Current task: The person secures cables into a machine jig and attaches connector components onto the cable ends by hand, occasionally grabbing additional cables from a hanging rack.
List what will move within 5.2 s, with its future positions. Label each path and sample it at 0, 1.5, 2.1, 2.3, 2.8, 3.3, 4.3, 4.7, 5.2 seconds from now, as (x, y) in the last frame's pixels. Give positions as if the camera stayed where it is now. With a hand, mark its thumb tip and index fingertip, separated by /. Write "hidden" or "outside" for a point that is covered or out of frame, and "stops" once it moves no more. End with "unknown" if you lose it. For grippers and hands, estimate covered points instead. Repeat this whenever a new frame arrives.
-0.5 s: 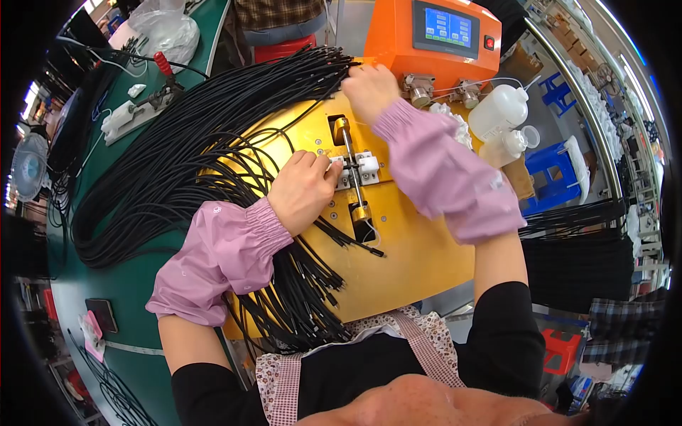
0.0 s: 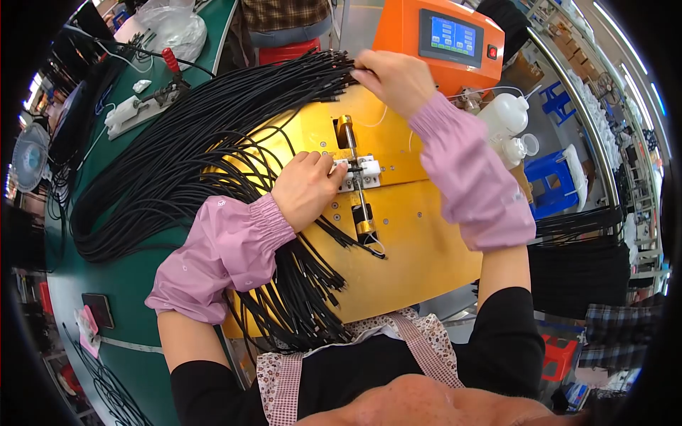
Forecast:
black cable with connector: (350, 72) (364, 185) (356, 167) (353, 167) (354, 168) (351, 167) hidden hidden hidden
black cable with connector: hidden hidden hidden hidden hidden (340, 81) (355, 166) stops
black cable with connector: hidden hidden hidden hidden hidden hidden (330, 129) (330, 129) (327, 114)
left hand: (333, 178)/(334, 168) (341, 194)/(350, 191) (336, 176)/(344, 167) (334, 179)/(344, 167) (335, 182)/(341, 167) (334, 180)/(341, 165) (337, 177)/(341, 169) (333, 178)/(336, 170) (330, 179)/(338, 162)
right hand: (364, 73)/(372, 73) (362, 191)/(367, 185) (374, 170)/(373, 166) (373, 168)/(374, 168) (346, 91)/(348, 93) (355, 84)/(353, 83) (376, 169)/(372, 167) (368, 170)/(368, 169) (371, 92)/(372, 92)

